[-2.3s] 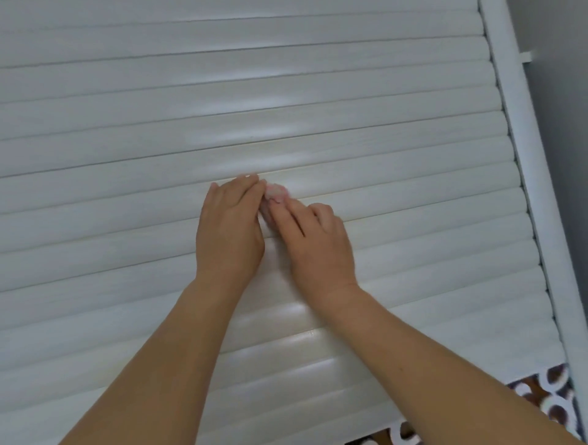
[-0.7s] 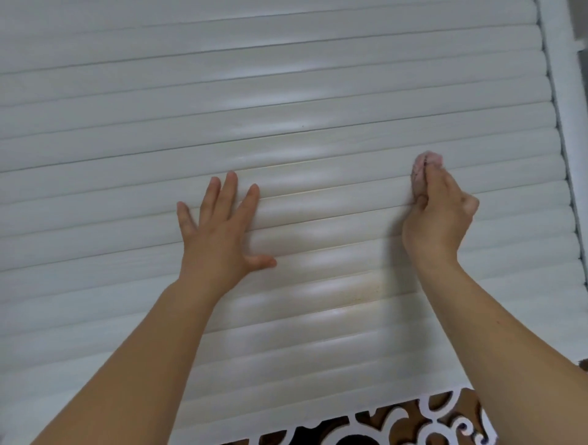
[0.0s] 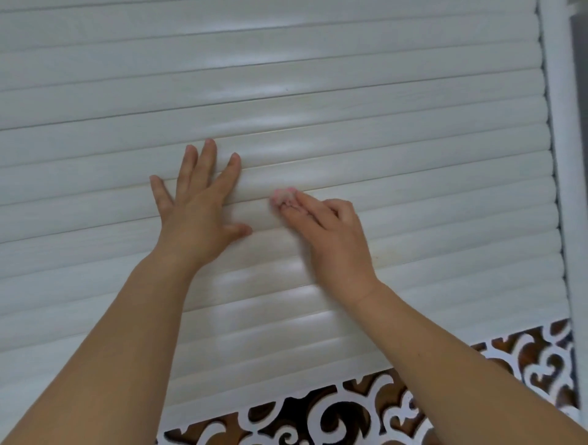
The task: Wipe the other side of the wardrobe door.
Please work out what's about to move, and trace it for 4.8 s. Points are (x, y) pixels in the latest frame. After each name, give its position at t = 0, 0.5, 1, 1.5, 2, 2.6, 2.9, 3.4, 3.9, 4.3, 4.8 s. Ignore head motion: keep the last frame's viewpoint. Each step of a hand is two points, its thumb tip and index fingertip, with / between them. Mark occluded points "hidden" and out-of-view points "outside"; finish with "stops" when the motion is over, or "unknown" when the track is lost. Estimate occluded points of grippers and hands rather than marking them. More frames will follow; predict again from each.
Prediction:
pink zigzag cloth: (286, 199) (421, 178) (307, 228) (291, 254) (411, 230) (393, 259) (314, 276) (387, 274) (332, 280) (269, 298) (380, 269)
left hand: (248, 224)/(233, 150) (255, 224)/(267, 188) (257, 226)/(265, 191) (285, 245)/(264, 193) (283, 251)/(264, 195) (281, 250)/(262, 194) (282, 250)/(263, 194) (284, 249)/(263, 192) (283, 249)/(264, 192) (253, 233)/(261, 193) (289, 248)/(257, 199)
right hand: (304, 221)/(280, 200) (420, 206)/(412, 174) (320, 241)/(305, 220) (316, 289)/(286, 252) (425, 269)/(408, 230) (397, 278)/(398, 246) (329, 292)/(311, 272) (407, 267)/(403, 255) (319, 284)/(345, 262) (274, 302)/(269, 273) (387, 266)/(385, 252)

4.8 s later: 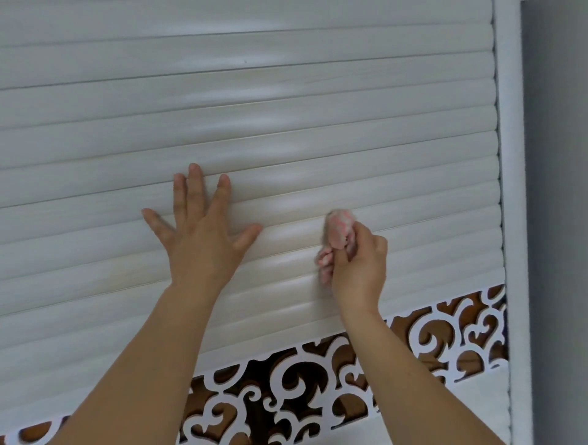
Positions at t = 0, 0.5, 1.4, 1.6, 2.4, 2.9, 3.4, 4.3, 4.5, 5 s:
pink zigzag cloth: (337, 240) (370, 235) (471, 209) (421, 236) (429, 228) (472, 238) (367, 274) (421, 283) (489, 253) (446, 251)
left hand: (251, 221)/(219, 174) (314, 236)/(310, 205) (359, 236)/(305, 200) (362, 232)/(308, 203) (356, 237)/(312, 205) (348, 250)/(319, 215) (363, 283)/(345, 251) (352, 289)/(340, 252) (358, 285)/(342, 252) (351, 292)/(343, 251)
right hand: (344, 238)/(343, 225) (378, 234)/(372, 220) (470, 210)/(465, 206) (427, 234)/(418, 220) (430, 231)/(424, 210) (476, 252)/(480, 226) (379, 276)/(362, 257) (439, 292)/(425, 271) (492, 265)/(482, 252) (451, 251)/(451, 235)

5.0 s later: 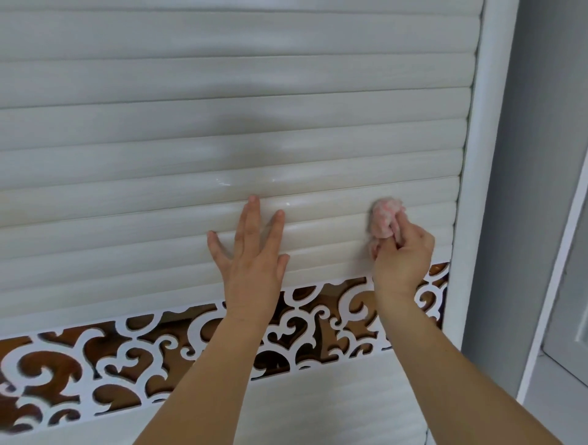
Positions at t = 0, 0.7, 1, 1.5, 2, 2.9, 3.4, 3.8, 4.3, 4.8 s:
pink zigzag cloth: (386, 221) (290, 237) (390, 183) (283, 213) (245, 217) (176, 288) (140, 213) (161, 210) (63, 317) (1, 289)
left hand: (281, 255)/(272, 210) (272, 264)/(270, 208) (266, 265)/(242, 200) (243, 265)/(196, 203) (219, 275)/(174, 214) (131, 272)/(124, 231) (97, 284)/(99, 289) (50, 285)/(73, 317) (3, 309)/(3, 265) outside
right hand: (391, 222)/(395, 205) (292, 232)/(292, 227) (397, 184)/(400, 182) (290, 214)/(290, 203) (247, 215)/(256, 217) (185, 282)/(168, 266) (163, 215)/(140, 186) (182, 212)/(160, 177) (80, 316)/(52, 299) (39, 287)/outside

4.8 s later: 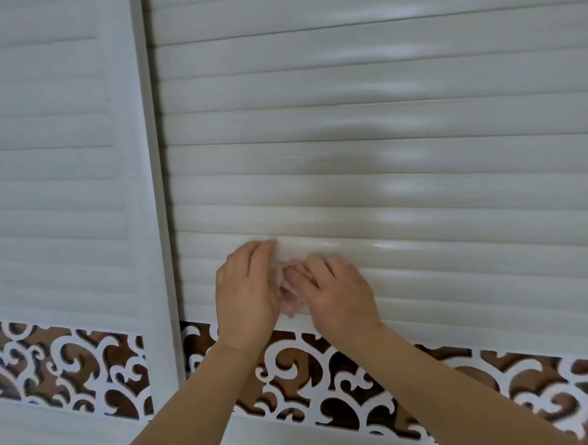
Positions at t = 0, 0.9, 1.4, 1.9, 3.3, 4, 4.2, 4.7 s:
pink zigzag cloth: (291, 286) (375, 218) (250, 224) (389, 226) (250, 303) (244, 327) (240, 316) (247, 302)
left hand: (263, 272)/(268, 242) (225, 243)/(239, 206) (221, 230)/(219, 193) (227, 248)/(229, 202) (222, 229)/(230, 239) (234, 248)/(247, 258) (230, 244)/(246, 256) (178, 231)/(195, 236)
right hand: (313, 291)/(293, 267) (390, 216)/(389, 192) (242, 223)/(244, 204) (397, 225)/(396, 207) (285, 232)/(264, 233) (256, 234)/(262, 234) (241, 269)/(247, 256) (344, 247)/(328, 242)

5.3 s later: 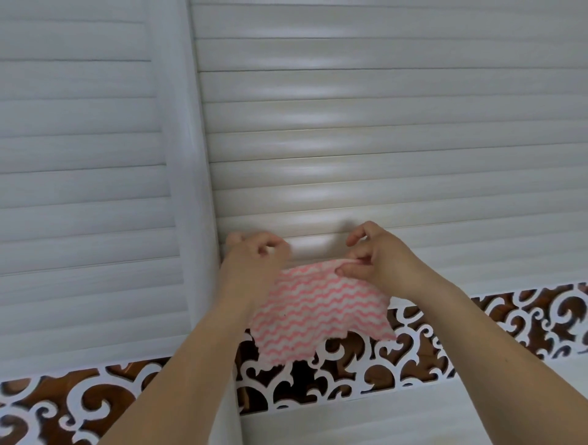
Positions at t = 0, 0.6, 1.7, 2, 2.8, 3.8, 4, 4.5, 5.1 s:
pink zigzag cloth: (317, 307) (368, 290) (364, 229) (347, 232) (323, 234) (386, 199) (304, 203) (364, 176) (335, 152)
left hand: (287, 239)/(290, 247) (313, 259)/(300, 254) (280, 266)/(298, 218) (282, 265)/(295, 219) (277, 278)/(289, 236) (274, 278)/(291, 235) (280, 263)/(289, 233) (278, 274)/(291, 234) (281, 264)/(290, 233)
right hand: (335, 274)/(350, 280) (355, 238)/(332, 248) (342, 246)/(342, 226) (344, 258)/(333, 233) (334, 249)/(325, 233) (380, 216)/(388, 201) (312, 226)/(312, 207) (362, 187)/(377, 161) (337, 177)/(343, 144)

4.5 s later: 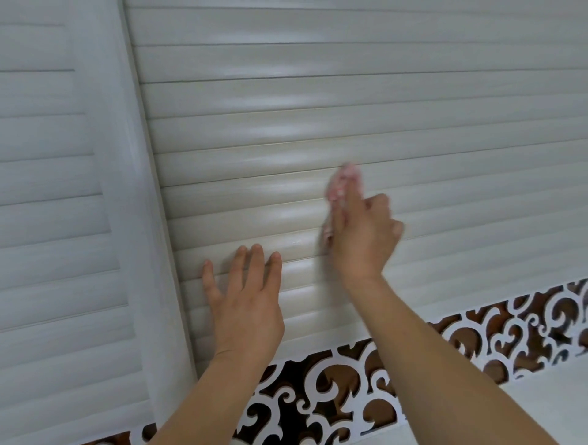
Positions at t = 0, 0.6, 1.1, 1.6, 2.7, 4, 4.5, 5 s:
pink zigzag cloth: (342, 191) (308, 166) (330, 141) (306, 260) (358, 284) (400, 303) (522, 272) (446, 304)
left hand: (254, 309)/(266, 261) (256, 298)/(264, 260) (255, 299)/(263, 262) (239, 304)/(257, 279) (261, 329)/(263, 275) (322, 361)/(333, 301) (349, 356)/(331, 307) (428, 350)/(421, 316)
right hand: (341, 202)/(354, 173) (312, 193)/(315, 157) (331, 152)/(340, 128) (313, 258)/(307, 252) (363, 305)/(368, 281) (409, 326)/(409, 301) (526, 280)/(531, 258) (454, 317)/(451, 292)

